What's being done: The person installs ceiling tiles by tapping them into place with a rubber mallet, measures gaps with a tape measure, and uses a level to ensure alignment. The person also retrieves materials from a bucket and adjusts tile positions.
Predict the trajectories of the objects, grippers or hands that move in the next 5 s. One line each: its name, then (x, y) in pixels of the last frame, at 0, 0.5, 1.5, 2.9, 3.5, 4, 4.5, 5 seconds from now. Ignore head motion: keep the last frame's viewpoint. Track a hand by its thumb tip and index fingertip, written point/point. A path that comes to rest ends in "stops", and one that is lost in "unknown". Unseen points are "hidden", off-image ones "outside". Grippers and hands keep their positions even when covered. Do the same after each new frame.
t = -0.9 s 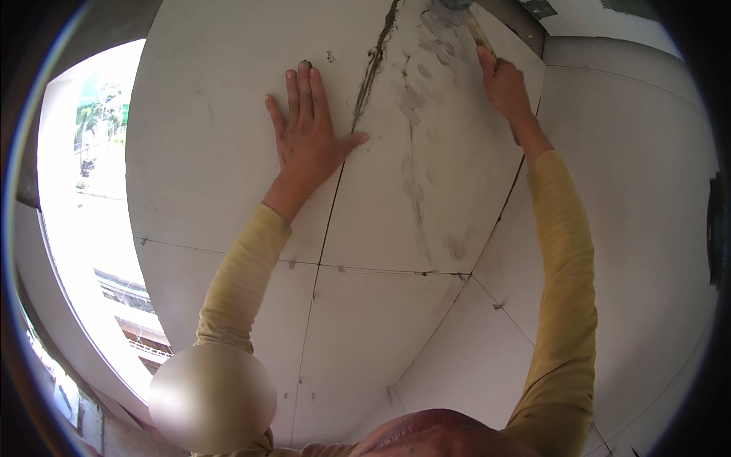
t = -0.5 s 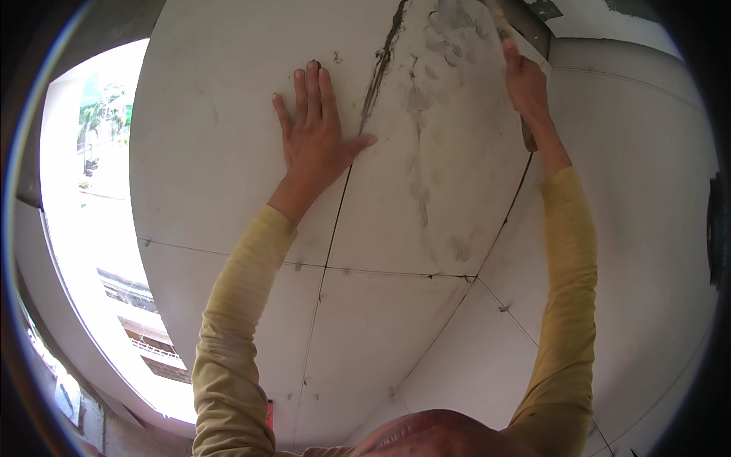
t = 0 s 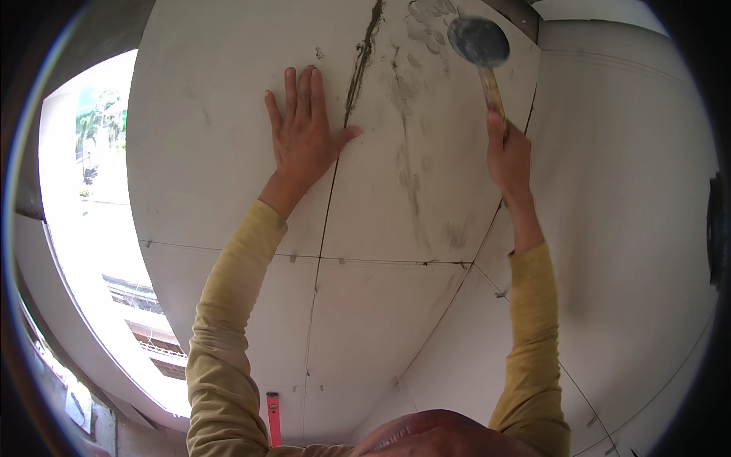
rubber mallet with wooden handle: (484, 66) (448, 309) (430, 371) (426, 382) (432, 386) (438, 368) (417, 387) (425, 392)
left hand: (355, 128)/(316, 73) (378, 10)/(379, 4) (305, 432)/(305, 432) (315, 435)/(303, 425) (293, 442)/(282, 438) (336, 403)/(328, 395) (388, 318)/(411, 298) (452, 266)/(467, 259)
right hand: (487, 114)/(493, 142) (442, 337)/(433, 346) (431, 394)/(423, 415) (425, 400)/(425, 415) (427, 403)/(423, 420) (432, 383)/(421, 392) (415, 401)/(412, 406) (422, 405)/(417, 411)

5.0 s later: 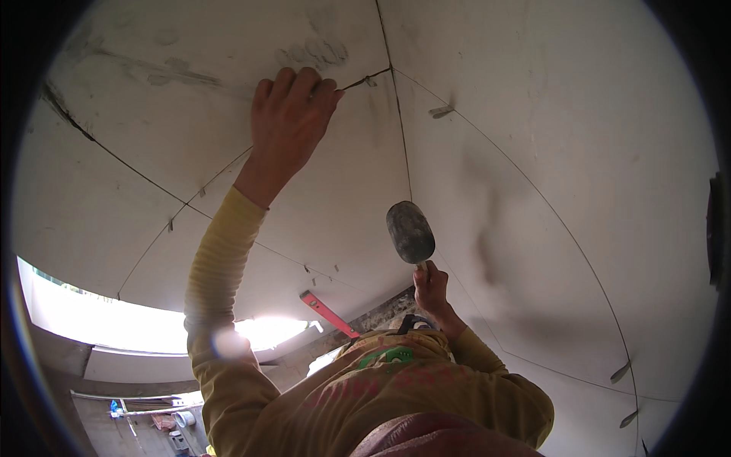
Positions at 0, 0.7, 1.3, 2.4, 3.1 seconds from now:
rubber mallet with wooden handle: (416, 248) (419, 262) (412, 267) (408, 240) (383, 258)
left hand: (324, 94)/(340, 72) (343, 84)/(367, 65) (362, 75)/(382, 75) (223, 217)/(213, 207) (202, 219)/(188, 205)
right hand: (412, 271)/(417, 273) (418, 280)/(424, 280) (413, 286)/(420, 284) (408, 264)/(412, 273) (385, 279)/(390, 282)

